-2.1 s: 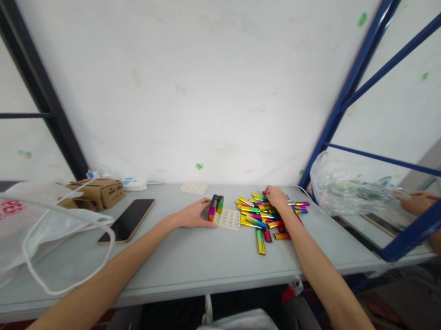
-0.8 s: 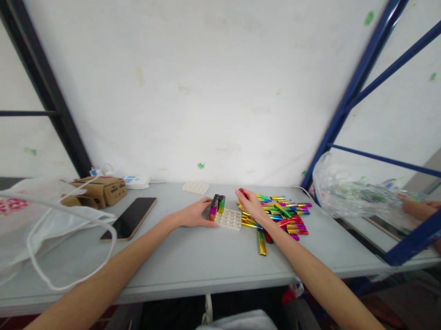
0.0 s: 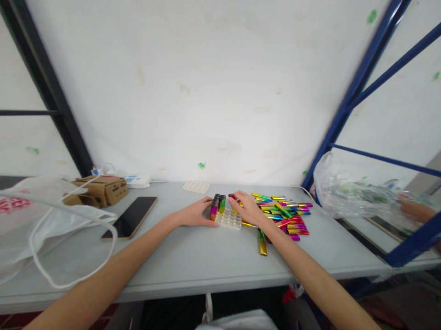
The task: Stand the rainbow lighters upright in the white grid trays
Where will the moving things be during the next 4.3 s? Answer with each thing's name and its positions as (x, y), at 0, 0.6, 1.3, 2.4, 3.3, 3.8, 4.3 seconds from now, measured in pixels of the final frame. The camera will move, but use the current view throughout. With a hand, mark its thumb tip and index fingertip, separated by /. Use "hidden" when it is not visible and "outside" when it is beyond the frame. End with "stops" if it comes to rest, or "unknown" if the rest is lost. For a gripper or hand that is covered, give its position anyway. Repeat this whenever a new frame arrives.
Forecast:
red and gold lighter: (236, 200) (224, 208) stops
green and gold lighter: hidden hidden hidden (260, 191) (244, 193) (244, 195) (228, 206)
right hand: (229, 198)/(233, 205) (223, 207)/(228, 213) (241, 194)/(242, 200) (255, 193)/(256, 193) (237, 190)/(243, 200) (236, 192)/(243, 202) (227, 200)/(234, 210)

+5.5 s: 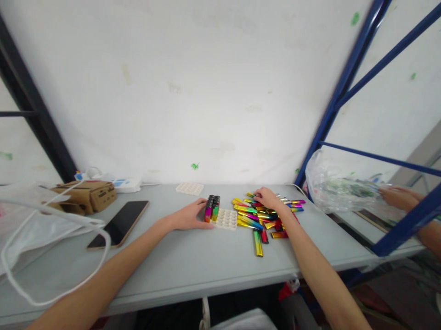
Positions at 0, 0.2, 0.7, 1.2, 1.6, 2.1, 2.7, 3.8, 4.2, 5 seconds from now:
blue and gold lighter: (252, 195) (253, 186) (239, 196) (240, 197) (238, 197) (223, 206) (214, 214) stops
gold lighter: hidden hidden hidden hidden hidden hidden hidden (250, 200) (242, 192) (238, 196)
right hand: (254, 197)/(253, 198) (253, 188)/(250, 188) (239, 186)/(235, 195) (237, 186)/(240, 203) (236, 186)/(234, 202) (222, 204)/(225, 206) (214, 216)/(225, 217) (248, 205)/(249, 205) (241, 187)/(244, 191) (231, 193)/(241, 204)

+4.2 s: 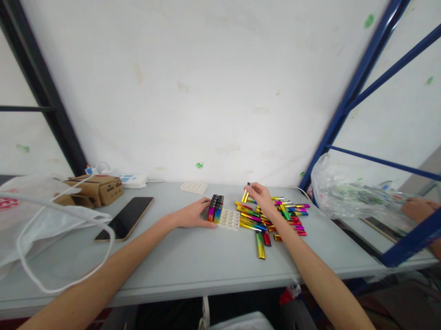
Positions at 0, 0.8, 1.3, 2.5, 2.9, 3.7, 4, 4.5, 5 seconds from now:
gold lighter: (246, 192) (242, 196) (235, 200) (227, 205) (227, 205) (227, 205) (227, 205) (227, 205) hidden
blue and gold lighter: hidden hidden hidden (251, 200) (252, 194) (243, 193) (245, 198) (233, 201) (228, 205)
right hand: (245, 187)/(248, 192) (235, 193)/(244, 204) (232, 195)/(233, 201) (250, 192)/(247, 192) (253, 197)/(252, 194) (238, 191)/(237, 199) (238, 195)/(245, 204) (230, 199)/(234, 206) (226, 209)/(229, 212)

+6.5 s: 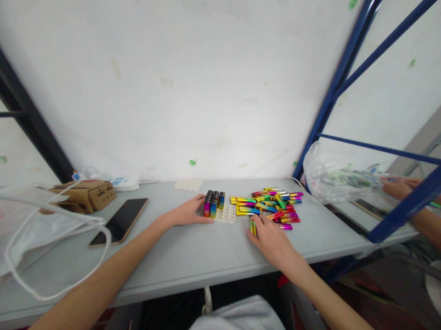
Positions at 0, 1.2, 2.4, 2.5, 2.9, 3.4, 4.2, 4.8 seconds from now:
green and gold lighter: (253, 227) (242, 188) (222, 202) stops
red and gold lighter: hidden hidden hidden hidden (251, 184) (250, 185) (241, 184) (236, 194)
right hand: (250, 230)/(251, 222) (235, 184)/(243, 194) (219, 206)/(223, 204) (219, 205)/(223, 202) (217, 209)/(227, 209) (250, 186)/(250, 187) (237, 180)/(238, 189) (228, 192)/(235, 200)

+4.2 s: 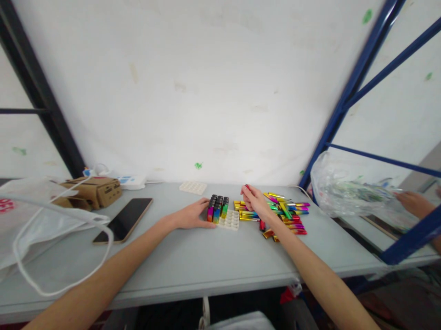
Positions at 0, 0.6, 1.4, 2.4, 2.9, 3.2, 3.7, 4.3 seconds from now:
red and gold lighter: (247, 191) (241, 200) (241, 200) (227, 213) stops
green and gold lighter: hidden hidden hidden hidden hidden (283, 198) (272, 192) (256, 185)
right hand: (243, 186)/(243, 195) (233, 198)/(240, 207) (233, 198)/(239, 206) (226, 210)/(232, 216) (244, 194)/(248, 202) (279, 200)/(285, 200) (272, 184)/(275, 188) (255, 188)/(256, 183)

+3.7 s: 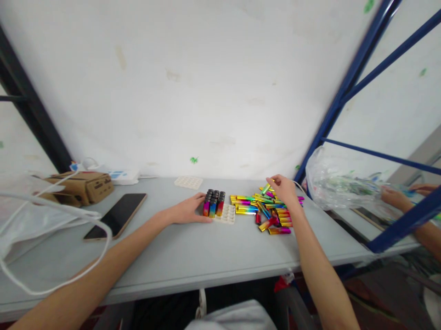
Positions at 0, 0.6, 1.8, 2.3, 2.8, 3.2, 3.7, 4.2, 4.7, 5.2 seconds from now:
green and gold lighter: (267, 187) (252, 180) (238, 198) (224, 210) (220, 210) stops
green and gold lighter: hidden hidden hidden hidden hidden hidden (246, 190) (241, 196) (239, 196) (236, 199)
right hand: (268, 179)/(270, 182) (251, 183)/(252, 177) (230, 196)/(235, 203) (222, 205)/(230, 212) (217, 219)/(226, 218) (248, 196)/(243, 196) (244, 191)/(243, 190) (238, 189)/(236, 197) (234, 196)/(241, 206) (233, 193)/(236, 201)

